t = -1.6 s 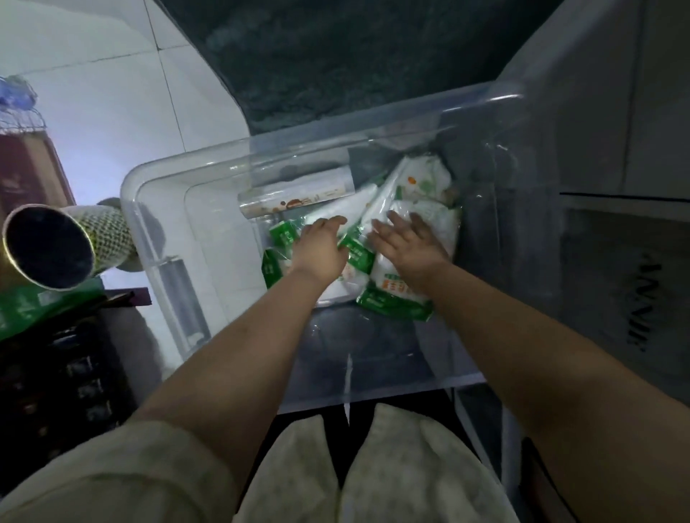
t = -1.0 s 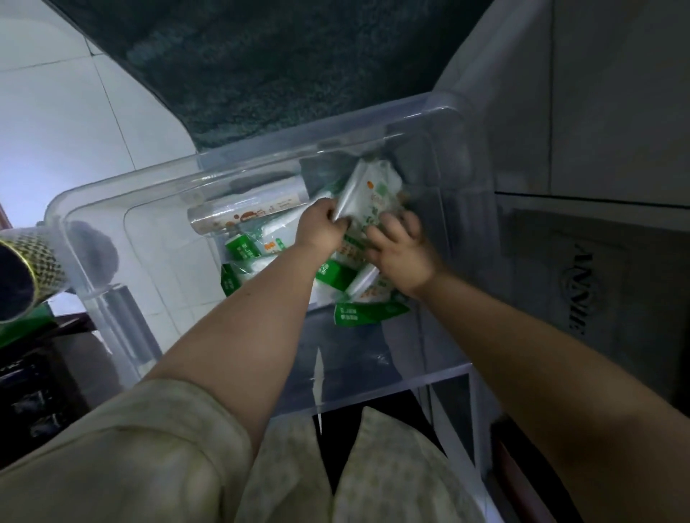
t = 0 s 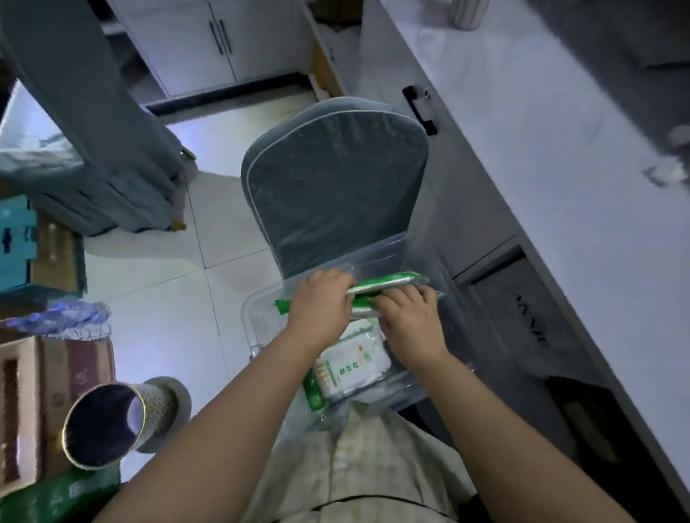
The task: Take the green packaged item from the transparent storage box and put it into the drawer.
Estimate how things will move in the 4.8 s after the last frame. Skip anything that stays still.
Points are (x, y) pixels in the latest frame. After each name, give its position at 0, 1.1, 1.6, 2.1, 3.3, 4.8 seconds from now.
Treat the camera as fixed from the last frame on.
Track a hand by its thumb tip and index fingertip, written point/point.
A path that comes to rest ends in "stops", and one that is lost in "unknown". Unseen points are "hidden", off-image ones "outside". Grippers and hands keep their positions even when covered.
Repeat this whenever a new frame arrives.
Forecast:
green and white packet: (359, 288) outside outside hidden hidden hidden
green and white packet: (362, 307) outside outside hidden hidden hidden
left hand: (349, 291)/(356, 283) outside unknown
right hand: (388, 314)/(378, 305) outside unknown

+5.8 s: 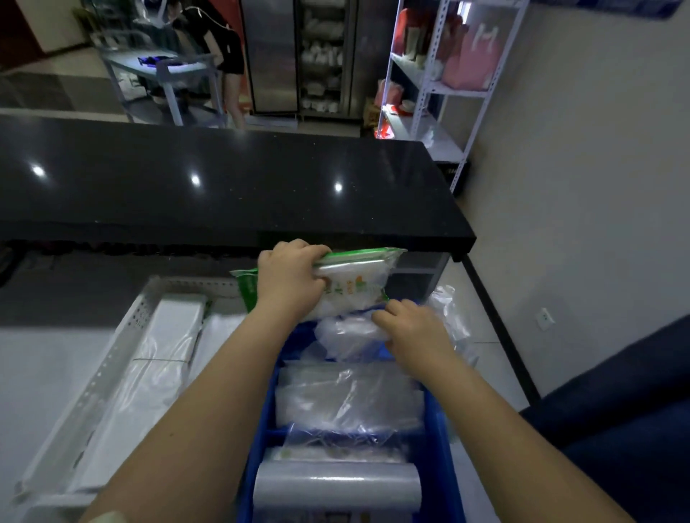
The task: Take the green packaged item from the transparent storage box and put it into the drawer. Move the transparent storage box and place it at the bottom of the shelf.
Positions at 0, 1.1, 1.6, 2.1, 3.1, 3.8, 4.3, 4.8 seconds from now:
green and white packet: (327, 270) (359, 299) (352, 286) stops
green and white packet: (334, 291) (360, 316) (346, 310) (346, 310) (346, 310) hidden hidden hidden
crumpled clear plastic bags: (383, 334) (392, 348) (359, 340) (350, 351) (359, 337) stops
left hand: (325, 275)/(327, 244) (360, 318)/(361, 284) (332, 318)/(336, 301) (344, 365)/(333, 355) (217, 346)/(217, 327) outside unknown
right hand: (401, 350)/(386, 327) (399, 348)/(387, 329) (350, 338)/(339, 319) (355, 365)/(359, 358) (254, 342)/(243, 328) outside unknown

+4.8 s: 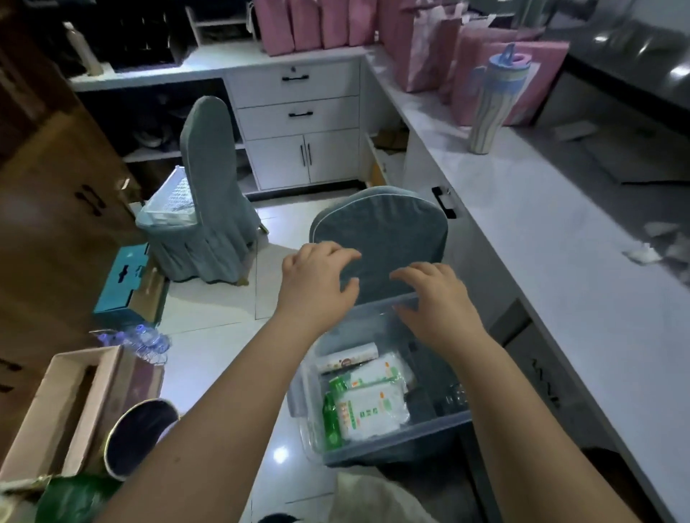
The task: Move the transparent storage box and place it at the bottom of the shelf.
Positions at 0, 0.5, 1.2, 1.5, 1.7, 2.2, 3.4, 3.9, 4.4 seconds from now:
transparent storage box: (383, 383) (383, 383) (383, 383) (383, 383) (379, 380) (367, 391) outside hidden hidden
left hand: (353, 276)/(357, 252) (405, 228)/(421, 213) (364, 341)/(384, 336) (338, 320)/(356, 305) (340, 304)/(350, 298) (358, 317)/(357, 321) unknown
right hand: (401, 302)/(394, 271) (434, 268)/(442, 250) (360, 384)/(381, 371) (363, 405)/(382, 408) (382, 419)/(402, 434) (374, 447)/(361, 439) unknown

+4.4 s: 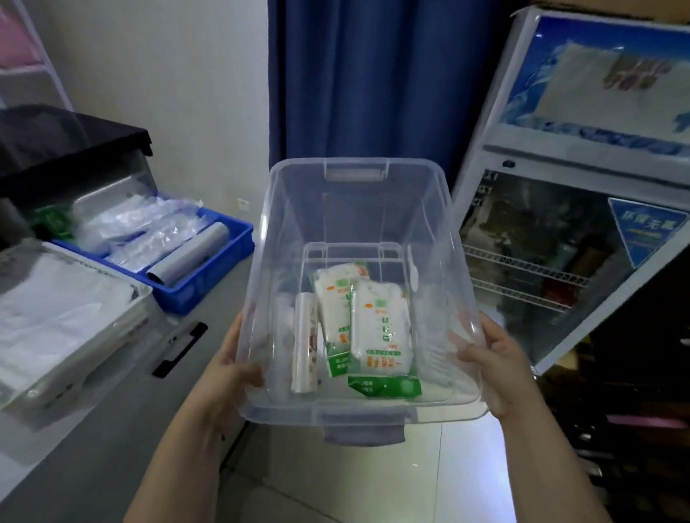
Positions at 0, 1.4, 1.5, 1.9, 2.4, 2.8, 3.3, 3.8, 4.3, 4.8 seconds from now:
transparent storage box: (359, 297) (261, 123) (252, 122) (224, 116) (187, 124) (127, 102) (57, 92) outside outside outside
left hand: (268, 380)/(261, 308) (239, 153)/(220, 129) (233, 154)/(213, 129) (218, 148)/(195, 127) (187, 147)/(161, 138) (122, 130)/(98, 113) (65, 122)/(35, 103) (1, 129)/outside outside outside
right hand: (454, 355)/(457, 310) (309, 137)/(307, 119) (301, 134)/(295, 115) (267, 125)/(256, 109) (232, 130)/(216, 116) (179, 113)/(162, 98) (111, 103)/(91, 89) (35, 108)/(10, 95) outside outside

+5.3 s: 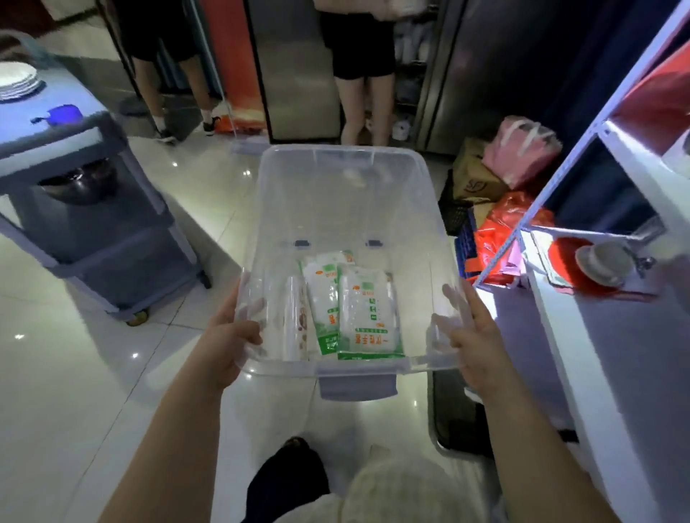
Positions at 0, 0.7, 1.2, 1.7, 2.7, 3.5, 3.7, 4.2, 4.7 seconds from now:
transparent storage box: (349, 267) (442, 217) (464, 209) (436, 235) (472, 301) (478, 309) (488, 310) (495, 294) (497, 295)
left hand: (261, 339)/(256, 275) (359, 210)/(386, 180) (390, 184)/(418, 168) (382, 191)/(412, 186) (447, 242)/(466, 246) (446, 254)/(453, 254) (461, 253)/(464, 256) (491, 261)/(504, 261) (520, 343)/(529, 345)
right hand: (437, 318)/(458, 279) (470, 289)/(509, 262) (470, 257)/(513, 242) (405, 245)/(442, 242) (455, 312)/(463, 325) (443, 310)/(445, 324) (459, 310)/(462, 324) (462, 317)/(467, 324) (457, 383)/(458, 386)

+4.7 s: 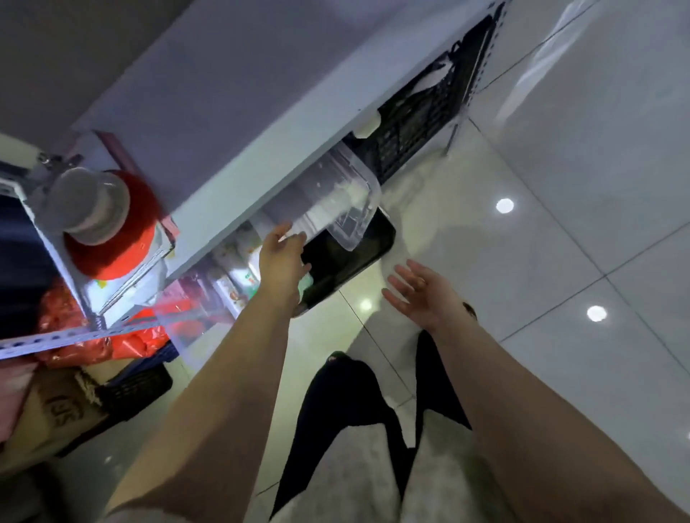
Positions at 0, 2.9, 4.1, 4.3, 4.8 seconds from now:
transparent box lid: (321, 202) (344, 252) (201, 307) (200, 307) (208, 302)
left hand: (302, 238)/(293, 227) (307, 348)/(306, 313) (190, 354)/(173, 341) (191, 359)/(187, 354) (203, 353)/(206, 355)
right hand: (406, 271)/(401, 266) (441, 291)/(427, 266) (288, 291)/(287, 260) (294, 295)/(296, 285) (301, 282)/(300, 285)

